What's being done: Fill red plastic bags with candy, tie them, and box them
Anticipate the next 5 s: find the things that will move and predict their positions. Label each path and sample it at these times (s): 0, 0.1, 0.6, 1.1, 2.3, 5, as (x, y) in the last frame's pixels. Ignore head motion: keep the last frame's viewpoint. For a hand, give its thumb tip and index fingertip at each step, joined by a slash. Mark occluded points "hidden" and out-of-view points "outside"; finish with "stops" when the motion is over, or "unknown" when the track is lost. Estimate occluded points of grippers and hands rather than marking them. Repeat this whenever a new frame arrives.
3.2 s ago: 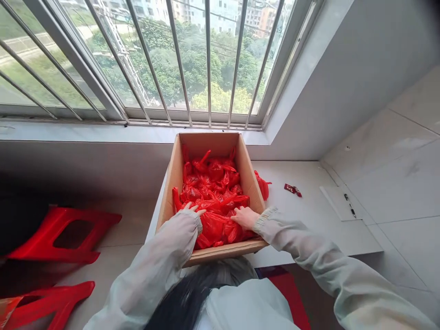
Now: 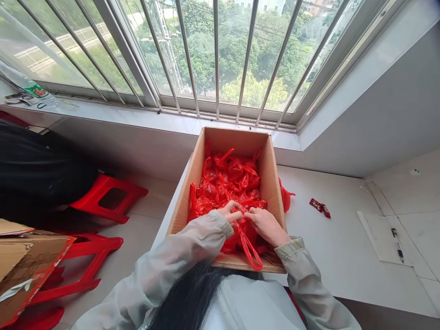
red plastic bag of candy: (237, 234) (232, 230) (243, 194) (226, 204) (244, 181) (245, 179)
right hand: (251, 218)/(244, 220) (252, 214)/(245, 215) (263, 187)/(257, 185) (251, 192)/(244, 193) (258, 176)/(254, 176) (259, 176)/(255, 175)

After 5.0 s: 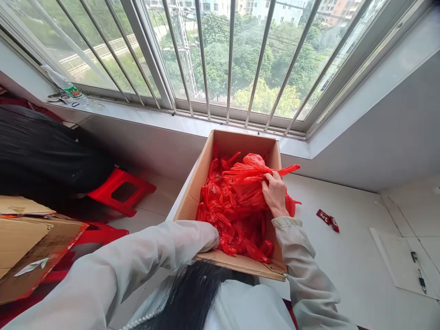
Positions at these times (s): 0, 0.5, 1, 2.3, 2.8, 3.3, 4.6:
red plastic bag of candy: (250, 182) (253, 175) (254, 172) (256, 172) (268, 171) stops
right hand: (264, 180)/(260, 178) (270, 175)/(266, 171) (271, 171)/(266, 167) (276, 170)/(272, 167) (288, 171)/(286, 173) (291, 173)/(290, 175) (290, 171)/(288, 172)

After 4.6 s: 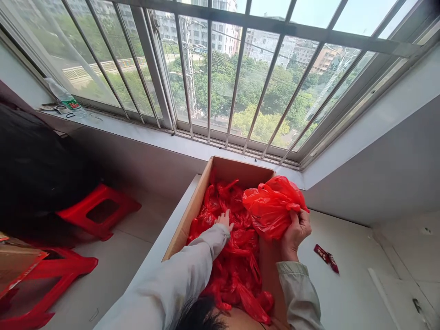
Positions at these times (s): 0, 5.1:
red plastic bag of candy: (274, 207) (236, 237)
right hand: (294, 209)/(291, 209) (250, 223)/(242, 224)

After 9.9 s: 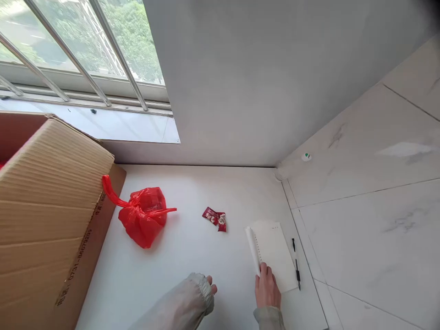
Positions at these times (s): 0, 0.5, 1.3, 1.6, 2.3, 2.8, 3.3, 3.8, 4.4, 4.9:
white notebook: (271, 255) (270, 256) (221, 281) (211, 278) (207, 269) stops
black and clear pen: (296, 264) (301, 255) (261, 271) (237, 269) (230, 270) (229, 260) (226, 257) (236, 258) (237, 258) (226, 271)
right hand: (261, 272)/(256, 269) (300, 265)/(303, 270) (251, 264)/(254, 257) (217, 266)/(221, 258) (208, 264)/(209, 258) (210, 260)/(208, 256) (208, 262)/(210, 259) (213, 257)/(219, 260) (215, 256)/(218, 257) (200, 272)/(205, 275)

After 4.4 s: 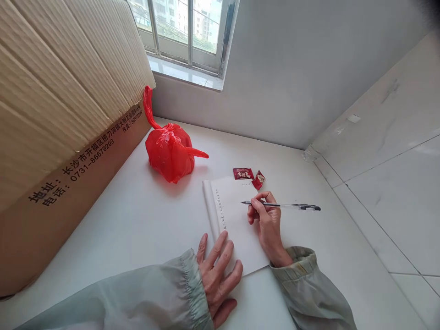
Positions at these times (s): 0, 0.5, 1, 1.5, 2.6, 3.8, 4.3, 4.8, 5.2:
black and clear pen: (281, 205) (267, 216) (270, 220) (275, 223) (273, 225) (277, 223) (270, 212) (299, 192) (224, 206)
left hand: (237, 301)/(241, 266) (239, 303)/(243, 268) (241, 298)/(243, 267) (240, 295)/(244, 266) (240, 297)/(243, 267) (240, 293)/(244, 268) (239, 297)/(243, 270) (239, 294)/(239, 265) (235, 305)/(241, 302)
right hand: (252, 198)/(255, 203) (232, 214)/(239, 220) (233, 217)/(239, 225) (234, 220)/(241, 230) (232, 220)/(238, 227) (236, 220)/(242, 231) (240, 213)/(244, 231) (286, 193)/(289, 204) (231, 215)/(234, 213)

